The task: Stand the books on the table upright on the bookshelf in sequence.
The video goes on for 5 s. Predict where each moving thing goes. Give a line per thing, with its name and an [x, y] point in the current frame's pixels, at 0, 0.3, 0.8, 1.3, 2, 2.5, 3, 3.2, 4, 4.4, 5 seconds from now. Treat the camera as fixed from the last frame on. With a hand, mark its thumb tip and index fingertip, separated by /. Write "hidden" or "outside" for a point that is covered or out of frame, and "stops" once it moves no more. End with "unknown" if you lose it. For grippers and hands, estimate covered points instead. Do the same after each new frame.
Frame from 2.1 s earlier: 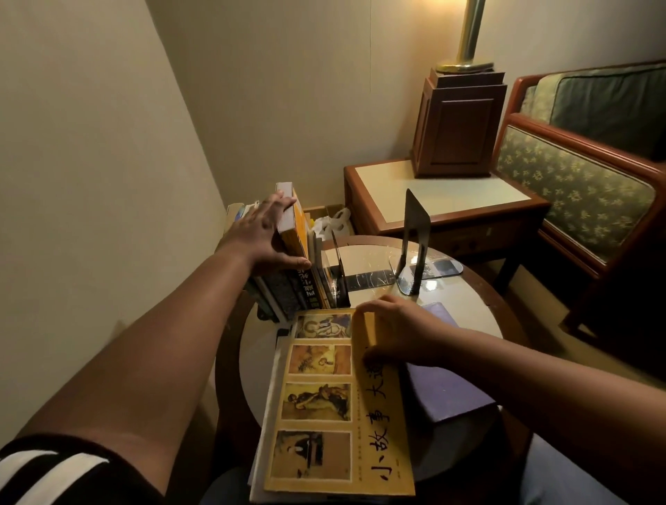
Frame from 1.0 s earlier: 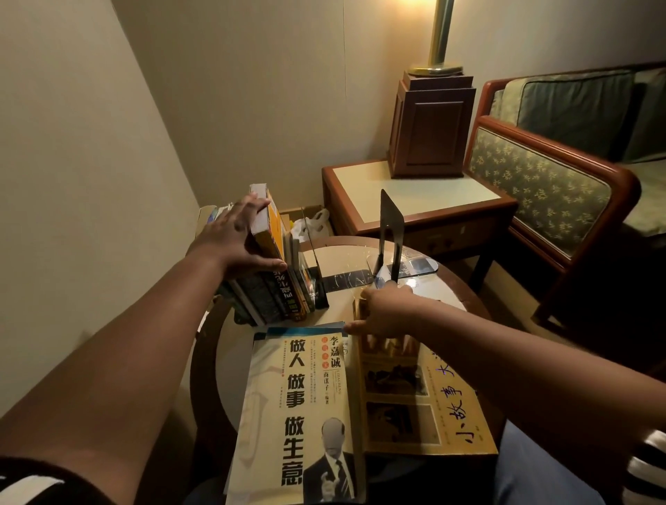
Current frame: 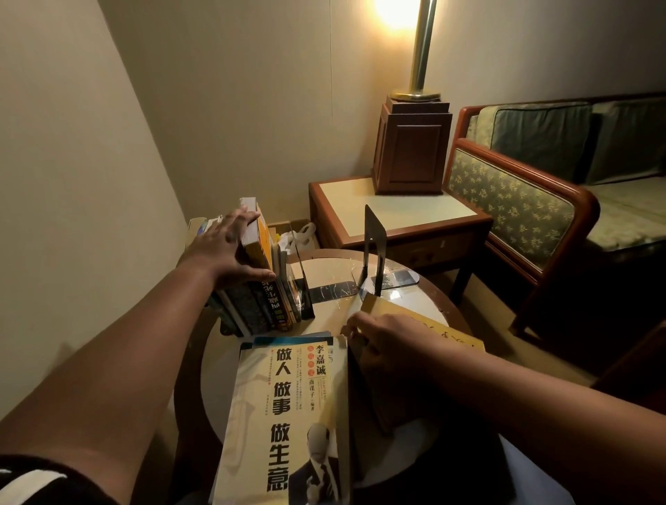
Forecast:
yellow book with four cover pictures: [421, 359] [423, 334] [373, 280] [373, 289] [289, 114] [284, 168] [271, 175] [280, 189] [293, 264] [293, 273] [300, 285]
left hand: [274, 276]/[257, 211] [274, 276]/[256, 211] [274, 277]/[256, 210] [273, 276]/[255, 210] [275, 278]/[256, 207] [272, 276]/[255, 209] [272, 278]/[254, 210] [273, 277]/[253, 208] [263, 266]/[255, 210] [247, 259]/[256, 210] [276, 272]/[266, 212]
right hand: [357, 349]/[345, 321] [371, 278]/[369, 249] [393, 235]/[402, 223] [379, 256]/[358, 248] [312, 93]/[305, 54] [305, 170]/[293, 134] [287, 208]/[275, 166] [290, 214]/[285, 174] [285, 237]/[277, 225] [275, 247]/[270, 230] [304, 214]/[301, 210]

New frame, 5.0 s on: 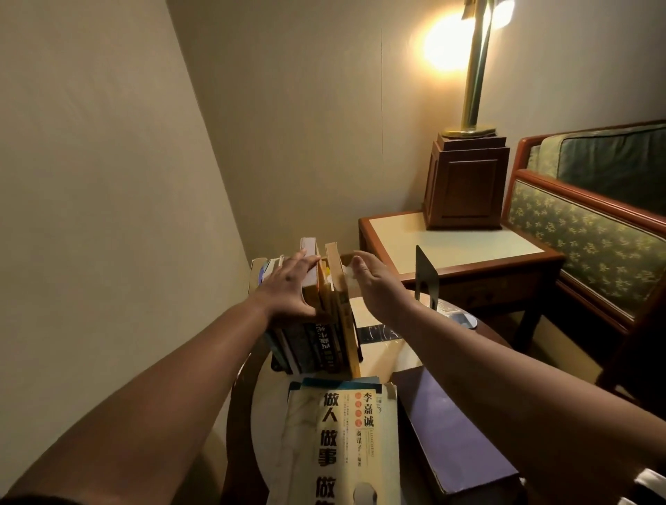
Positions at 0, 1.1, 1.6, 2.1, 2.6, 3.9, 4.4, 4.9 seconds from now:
purple book: [453, 429] [470, 421] [470, 418] [463, 427] [452, 443] [480, 392] [427, 363] [381, 322]
left hand: [325, 314]/[318, 255] [363, 310]/[356, 277] [363, 305]/[358, 277] [362, 304]/[356, 279] [364, 301]/[357, 281] [366, 302]/[360, 279] [366, 301]/[359, 278] [363, 297]/[359, 276]
right hand: [354, 259]/[351, 254] [458, 424]/[457, 377] [458, 393]/[466, 348] [451, 403]/[457, 360] [452, 394]/[456, 372] [486, 378]/[450, 328] [427, 339]/[404, 306] [370, 285]/[365, 278]

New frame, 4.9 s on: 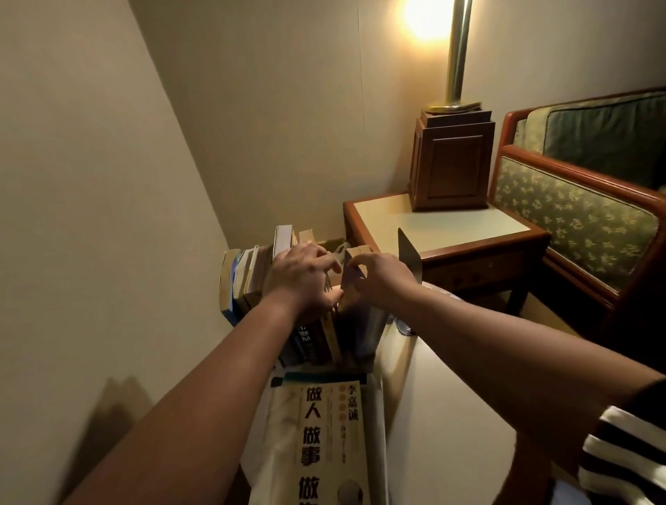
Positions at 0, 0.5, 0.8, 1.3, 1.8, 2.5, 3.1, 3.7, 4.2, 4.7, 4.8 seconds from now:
purple book: [363, 312] [361, 305] [363, 297] [348, 305] [352, 306] [352, 310] stops
cream book with suited man on cover: [317, 450] [317, 450] [317, 450] [317, 450] [317, 450] [317, 450] [317, 468] [407, 435] [422, 446] [435, 452] [446, 446]
left hand: [343, 287]/[339, 266] [340, 286]/[338, 262] [340, 285]/[339, 261] [339, 286]/[335, 256] [346, 290]/[340, 258] [350, 287]/[351, 265] stops
right hand: [351, 274]/[346, 267] [349, 260]/[345, 254] [354, 253]/[349, 249] [341, 264]/[332, 246] [367, 304]/[356, 292] [376, 345]/[367, 332] [353, 423]/[345, 376] [436, 409]/[425, 362] [398, 400]/[392, 371] [378, 398]/[374, 359] [384, 386]/[380, 349]

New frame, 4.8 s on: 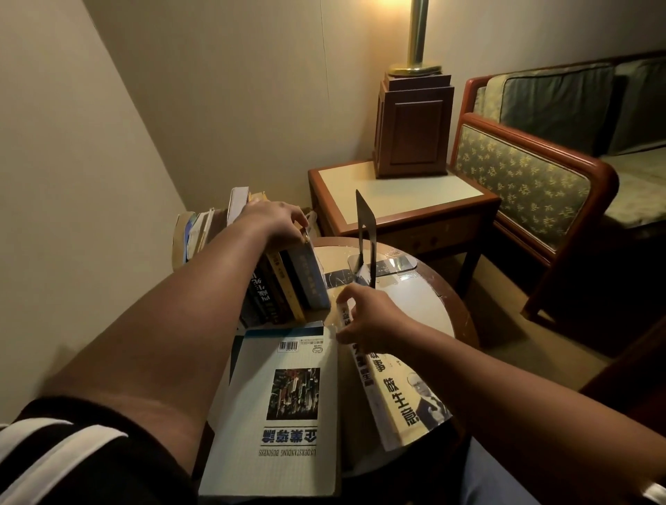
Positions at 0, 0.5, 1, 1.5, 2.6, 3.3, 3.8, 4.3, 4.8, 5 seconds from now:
cream book with suited man on cover: [393, 383] [392, 307] [385, 299] [362, 277] [318, 253] [322, 261] stops
white textbook with city photo and blue trim: [277, 407] [277, 407] [277, 407] [277, 407] [277, 407] [282, 408] [314, 395] [342, 385] [359, 389] [382, 393]
left hand: [307, 237]/[307, 221] [309, 239]/[307, 221] [308, 238]/[307, 221] [311, 239]/[308, 221] [310, 239]/[310, 210] stops
right hand: [337, 335]/[334, 302] [372, 267]/[382, 231] [394, 284]/[386, 263] [367, 267]/[353, 240] [321, 222]/[311, 227] [324, 346]/[317, 325] [363, 349]/[353, 324] [369, 348]/[360, 328] [294, 365]/[319, 314] [328, 385]/[330, 326]

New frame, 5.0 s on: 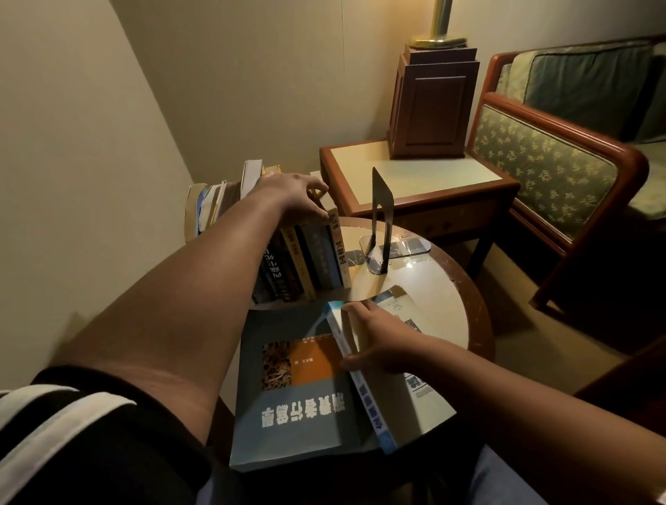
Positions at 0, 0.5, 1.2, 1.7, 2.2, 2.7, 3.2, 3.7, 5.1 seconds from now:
white textbook with city photo and blue trim: [393, 373] [407, 374] [421, 342] [386, 266] [393, 279] [393, 267] [364, 241] [349, 226] [347, 231]
gray-blue book with orange leopard panel: [300, 380] [300, 380] [300, 380] [300, 380] [300, 380] [300, 380] [300, 380] [300, 380] [317, 365]
right hand: [339, 362]/[342, 305] [328, 357]/[323, 302] [363, 281]/[364, 255] [406, 233]/[421, 215] [409, 258]/[390, 241] [393, 239]/[381, 214] [362, 209]/[349, 187] [335, 181]/[332, 166] [313, 359]/[317, 310]

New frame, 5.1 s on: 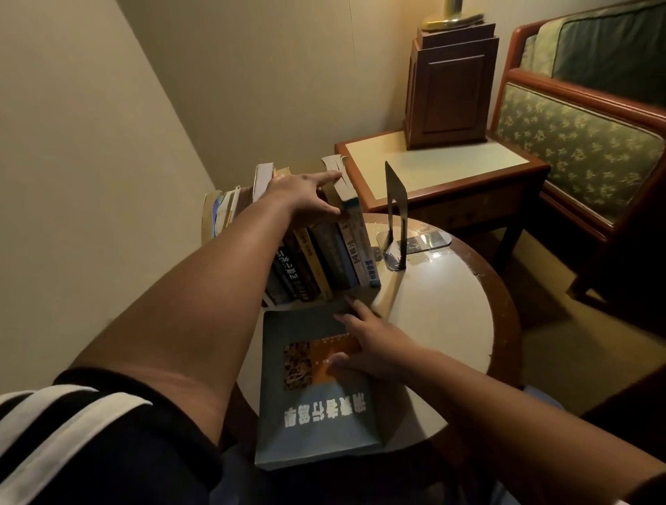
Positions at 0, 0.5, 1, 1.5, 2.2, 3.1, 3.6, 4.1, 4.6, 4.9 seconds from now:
gray-blue book with orange leopard panel: [316, 377] [395, 369] [447, 365] [443, 378] [468, 289] [467, 293] [450, 289] [432, 258] [403, 118] [374, 95]
right hand: [331, 360]/[334, 311] [409, 355]/[406, 311] [458, 333]/[465, 287] [461, 344]/[479, 298] [484, 225]/[502, 209] [492, 281]/[447, 231] [465, 259]/[435, 246] [447, 211]/[425, 185] [428, 62]/[411, 22] [378, 57]/[365, 23]

